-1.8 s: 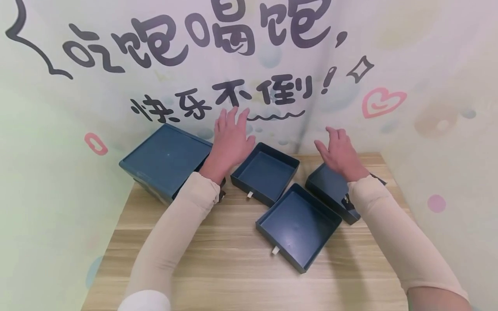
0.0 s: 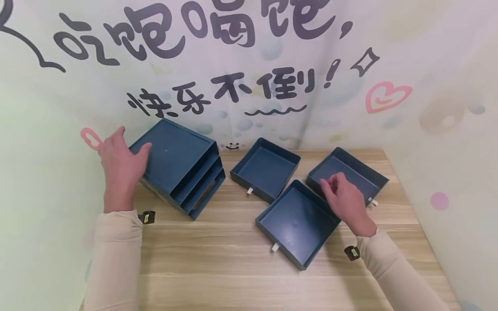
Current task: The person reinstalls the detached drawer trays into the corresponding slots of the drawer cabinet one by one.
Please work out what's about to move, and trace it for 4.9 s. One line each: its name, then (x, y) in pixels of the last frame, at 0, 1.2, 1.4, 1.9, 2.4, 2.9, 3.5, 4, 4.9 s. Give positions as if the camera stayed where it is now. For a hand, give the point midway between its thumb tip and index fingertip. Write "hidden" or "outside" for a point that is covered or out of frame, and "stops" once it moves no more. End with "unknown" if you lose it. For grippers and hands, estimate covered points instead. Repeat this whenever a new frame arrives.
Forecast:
left hand: (133, 133) (140, 148) stops
right hand: (325, 182) (294, 211) (287, 220) (271, 247) (265, 259) (269, 257) (273, 251) (272, 248) (281, 251)

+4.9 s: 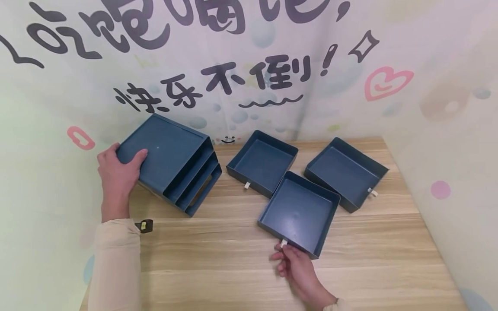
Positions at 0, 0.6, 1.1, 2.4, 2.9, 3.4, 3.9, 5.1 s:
dark blue drawer tray with white tab: (300, 214) (303, 216) (304, 217) (311, 214) (309, 206) (309, 205) (309, 207) (301, 200)
right hand: (279, 247) (288, 255) (293, 260) (332, 251) (333, 228) (333, 227) (333, 229) (329, 224)

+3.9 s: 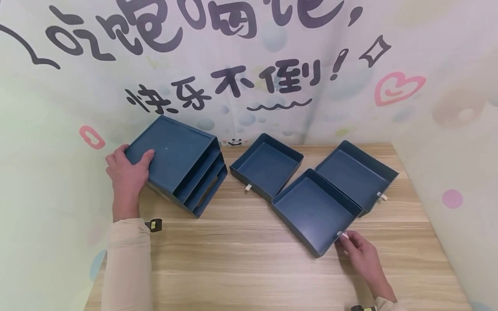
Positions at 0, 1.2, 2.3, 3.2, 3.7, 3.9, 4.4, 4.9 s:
dark blue drawer tray with white tab: (316, 211) (308, 204) (273, 199) (255, 206) (246, 211) (243, 214) (238, 218) (237, 220)
right hand: (339, 234) (336, 229) (304, 221) (286, 225) (279, 228) (277, 229) (273, 231) (271, 233)

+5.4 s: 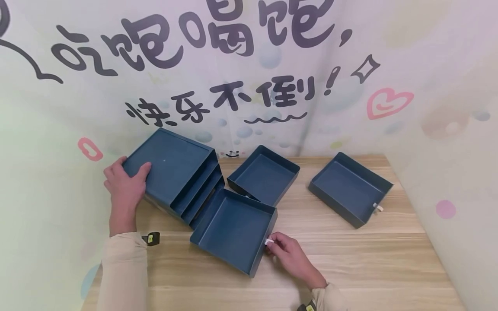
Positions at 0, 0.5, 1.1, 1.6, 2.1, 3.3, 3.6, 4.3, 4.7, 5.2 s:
dark blue drawer tray with white tab: (234, 232) (233, 231) (232, 230) (230, 229) (229, 228) (223, 224) (221, 224) (217, 221) stops
right hand: (266, 244) (263, 244) (261, 245) (258, 244) (257, 244) (248, 240) (246, 240) (241, 236) stops

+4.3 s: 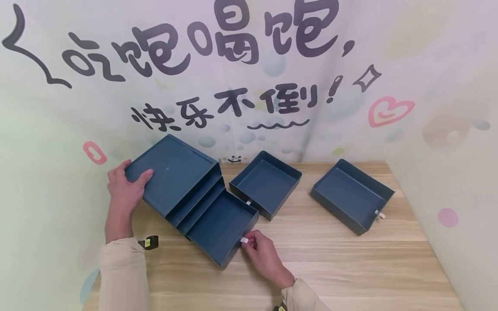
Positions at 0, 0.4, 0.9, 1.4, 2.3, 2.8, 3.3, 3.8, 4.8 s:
dark blue drawer tray with white tab: (219, 225) (217, 224) (216, 223) (216, 223) (214, 221) (213, 220) (211, 220) (211, 219) (208, 216)
right hand: (243, 241) (242, 240) (240, 238) (238, 237) (231, 231) (227, 229) (224, 225) (221, 223) (215, 218)

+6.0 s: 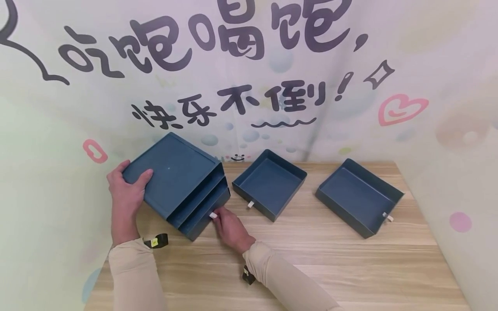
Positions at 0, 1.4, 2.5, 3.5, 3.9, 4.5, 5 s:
dark blue drawer tray with white tab: (269, 183) (269, 183) (270, 184) (275, 187) (280, 190) (285, 192) (286, 192)
right hand: (214, 216) (239, 210) (249, 213) (271, 223) (281, 224) (297, 223) (298, 225)

